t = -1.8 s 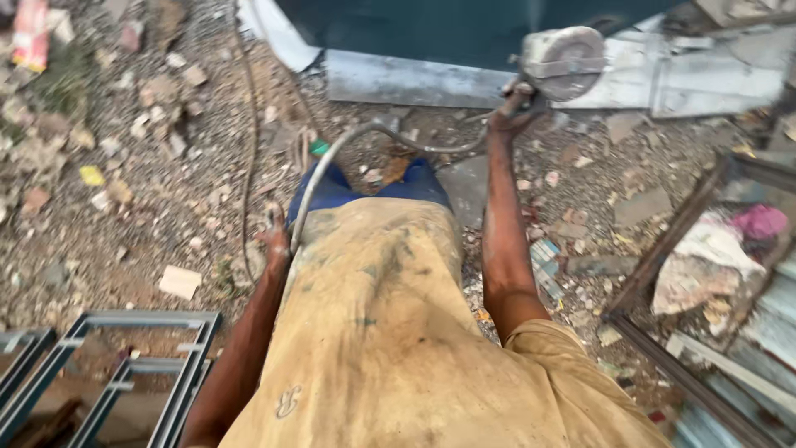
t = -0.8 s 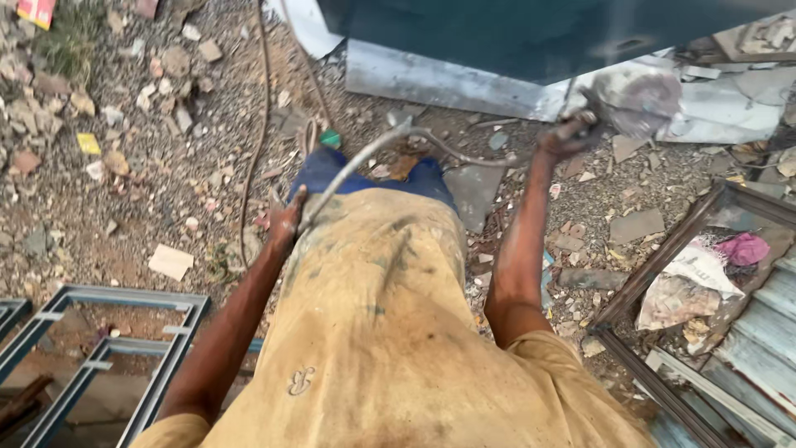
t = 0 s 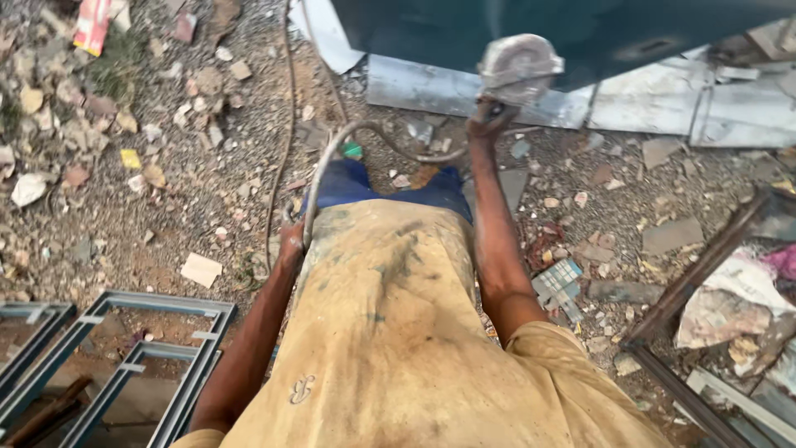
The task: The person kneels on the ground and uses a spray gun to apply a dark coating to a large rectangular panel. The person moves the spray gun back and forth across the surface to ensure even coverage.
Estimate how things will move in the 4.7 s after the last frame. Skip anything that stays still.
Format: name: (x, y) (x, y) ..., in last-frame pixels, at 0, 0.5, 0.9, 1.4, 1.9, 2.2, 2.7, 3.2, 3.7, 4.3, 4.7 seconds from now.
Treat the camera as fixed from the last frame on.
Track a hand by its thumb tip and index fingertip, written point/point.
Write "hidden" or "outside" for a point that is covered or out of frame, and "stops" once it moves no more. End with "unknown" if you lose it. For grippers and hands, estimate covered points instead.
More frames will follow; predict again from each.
metal paint spray gun with cup: (514, 75) (420, 53) (672, 114) (670, 123) (408, 76) (428, 70) (682, 149) (605, 115) (372, 90) (425, 176) (501, 201)
long grey-brown air hose: (342, 134) (273, 132) (394, 159) (408, 152) (262, 133) (266, 147) (410, 172) (391, 164) (289, 172) (307, 230) (343, 248)
left hand: (318, 198)/(293, 192) (262, 186)/(271, 192) (323, 195)/(318, 202) (338, 209)/(321, 206) (270, 200)/(256, 208) (262, 203)/(257, 201) (329, 211)/(322, 205) (341, 221)/(336, 185) (271, 227)/(217, 169) (306, 246)/(312, 231) (333, 271)/(341, 254)
right hand: (496, 70)/(494, 73) (395, 52)/(403, 48) (653, 106)/(648, 88) (656, 116)/(647, 103) (386, 71)/(386, 69) (403, 66)/(425, 58) (677, 145)/(665, 129) (585, 120)/(572, 109) (355, 96)/(370, 76) (397, 208)/(412, 185) (459, 237)/(491, 212)

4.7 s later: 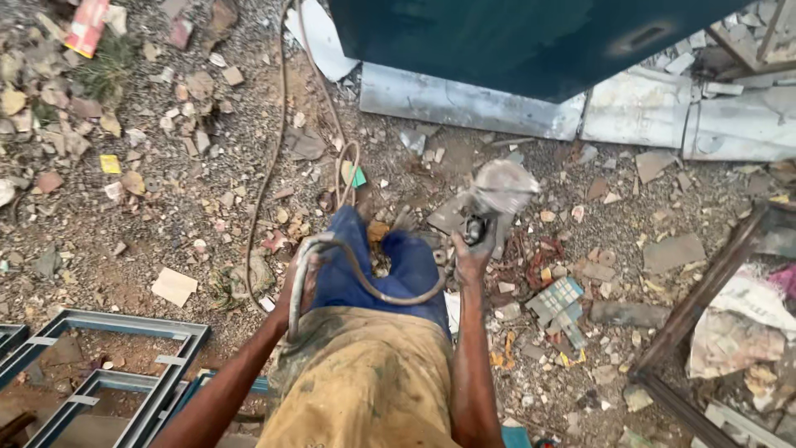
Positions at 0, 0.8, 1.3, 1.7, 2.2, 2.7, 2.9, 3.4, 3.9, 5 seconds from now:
metal paint spray gun with cup: (498, 195) (481, 142) (489, 132) (425, 58) (585, 51) (718, 135) (727, 128) (535, 52) (413, 3) (677, 138)
long grey-brown air hose: (326, 239) (360, 185) (359, 202) (341, 169) (400, 147) (467, 152) (475, 146) (372, 143) (325, 143) (459, 146)
left hand: (313, 263)/(324, 247) (358, 206)/(361, 186) (351, 226)/(366, 188) (368, 102)/(343, 85) (396, 118)/(360, 98) (394, 118)/(358, 96) (395, 122)/(361, 95) (399, 123)/(367, 97) (398, 120)/(367, 93) (396, 120)/(361, 93)
right hand: (453, 235)/(487, 209) (445, 149)/(448, 147) (453, 137)/(466, 122) (393, 74)/(399, 56) (566, 53)/(570, 48) (700, 132)/(693, 134) (710, 127)/(709, 133) (499, 56)/(505, 48) (385, 24)/(385, 17) (692, 118)/(685, 118)

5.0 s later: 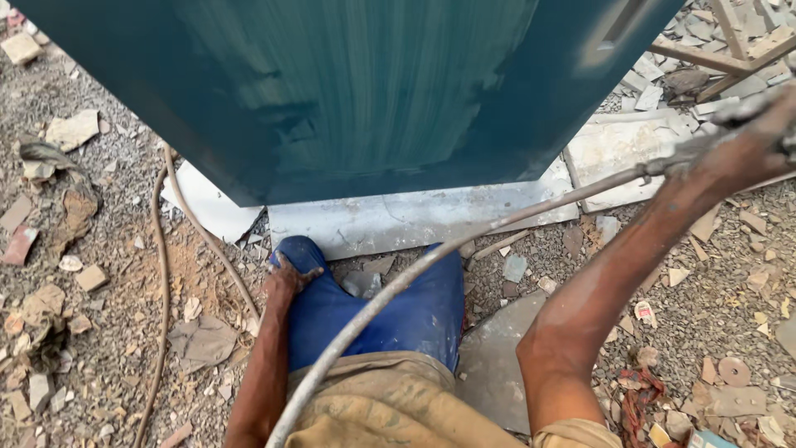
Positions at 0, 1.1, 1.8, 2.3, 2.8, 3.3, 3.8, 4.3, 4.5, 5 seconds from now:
metal paint spray gun with cup: (774, 124) (257, 5) (795, 74) (711, 39) (345, 40) (377, 13) (720, 66) (774, 95) (649, 76) (331, 47)
long grey-brown air hose: (417, 269) (176, 336) (417, 275) (375, 270) (195, 329) (235, 311) (377, 275) (413, 269) (349, 283) (200, 332)
left hand: (327, 266)/(274, 247) (311, 248)/(268, 242) (315, 248)/(271, 249) (318, 251)/(273, 248) (315, 246)/(276, 244) (310, 244)/(277, 247) (309, 247)/(270, 254) (312, 250)/(272, 249) (313, 249)/(271, 249) (308, 241)/(273, 243)
right hand: (778, 86)/(765, 91) (231, 70)/(227, 49) (725, 91)/(732, 89) (636, 75)/(640, 73) (305, 90)/(305, 79) (335, 65)/(334, 56) (644, 91)/(641, 91) (708, 109)/(729, 103) (558, 109)/(564, 101) (279, 109)/(279, 91)

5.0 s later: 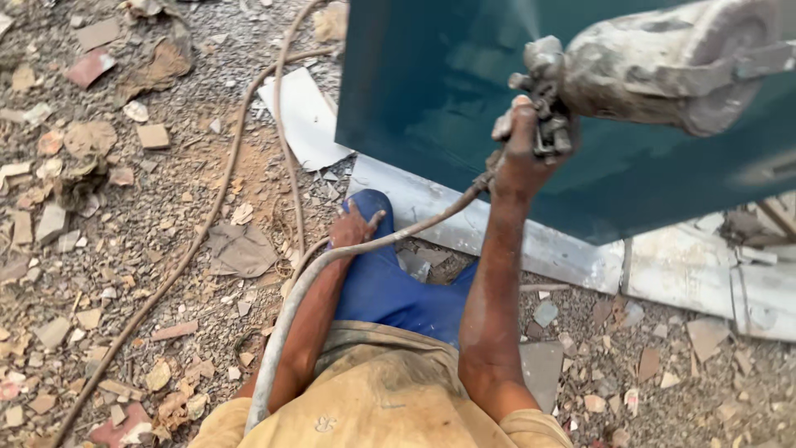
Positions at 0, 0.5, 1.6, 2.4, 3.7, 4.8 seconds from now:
metal paint spray gun with cup: (628, 75) (657, 63) outside (533, 41) outside (681, 162)
long grey-brown air hose: (330, 256) (346, 252) (454, 284) (299, 254) (444, 271) (368, 267)
left hand: (388, 208)/(347, 192) (382, 207)/(344, 202) (374, 206)/(337, 192) (378, 200)/(345, 193) (372, 206)/(336, 190) (375, 197)/(340, 193)
right hand: (527, 98)/(536, 82) (562, 92)/(566, 83) (766, 243)/(788, 249) (454, 76)/(456, 70) (733, 225)/(750, 229) (617, 159)/(618, 155)

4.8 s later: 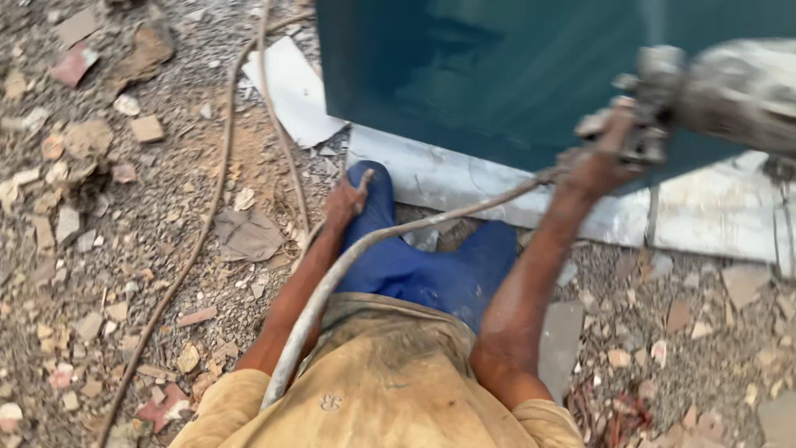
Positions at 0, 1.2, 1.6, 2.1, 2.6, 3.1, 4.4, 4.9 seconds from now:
metal paint spray gun with cup: (709, 93) (697, 120) (493, 32) (768, 140) outside (726, 129) outside outside
long grey-brown air hose: (367, 241) (380, 251) (294, 248) (410, 252) (492, 272) (394, 250) (470, 260) (468, 255)
left hand: (374, 167)/(340, 165) (374, 171)/(336, 166) (373, 170)/(340, 172) (375, 170)/(339, 169) (393, 191)/(361, 156) (399, 197)/(376, 173) (382, 183)/(355, 164) (385, 183)/(358, 163)
right hand: (631, 98)/(633, 93) (594, 124)/(606, 115) (413, 72)/(421, 61) (665, 138)/(680, 129) outside (627, 130)/(635, 123) (766, 215)/(783, 213) (747, 201)/(754, 198)

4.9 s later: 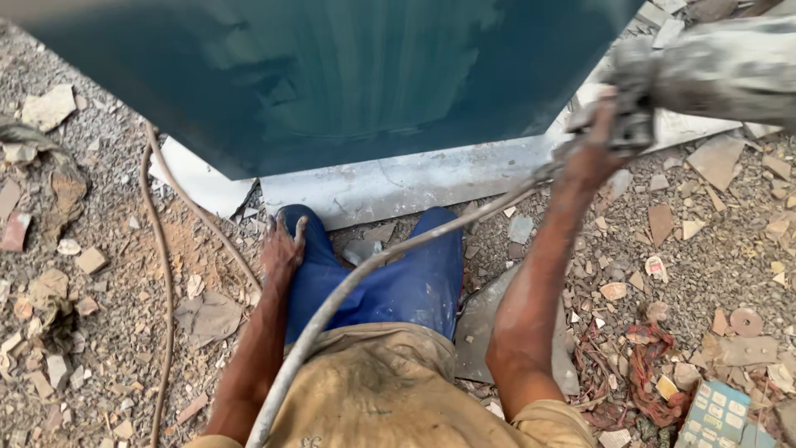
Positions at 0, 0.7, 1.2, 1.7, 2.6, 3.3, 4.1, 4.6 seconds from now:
metal paint spray gun with cup: (690, 77) (265, 60) (422, 45) (712, 91) (348, 86) (507, 63) (683, 83) (381, 89)
long grey-brown air hose: (379, 259) (200, 333) (277, 304) (398, 276) (234, 329) (315, 299) (393, 276) (242, 324)
right hand: (607, 93)/(614, 86) (227, 121)/(228, 103) (366, 89)/(368, 80) (662, 102)/(677, 91) (297, 136)/(298, 124) (433, 103)/(441, 91) (610, 110)/(633, 102) (327, 133)/(325, 128)

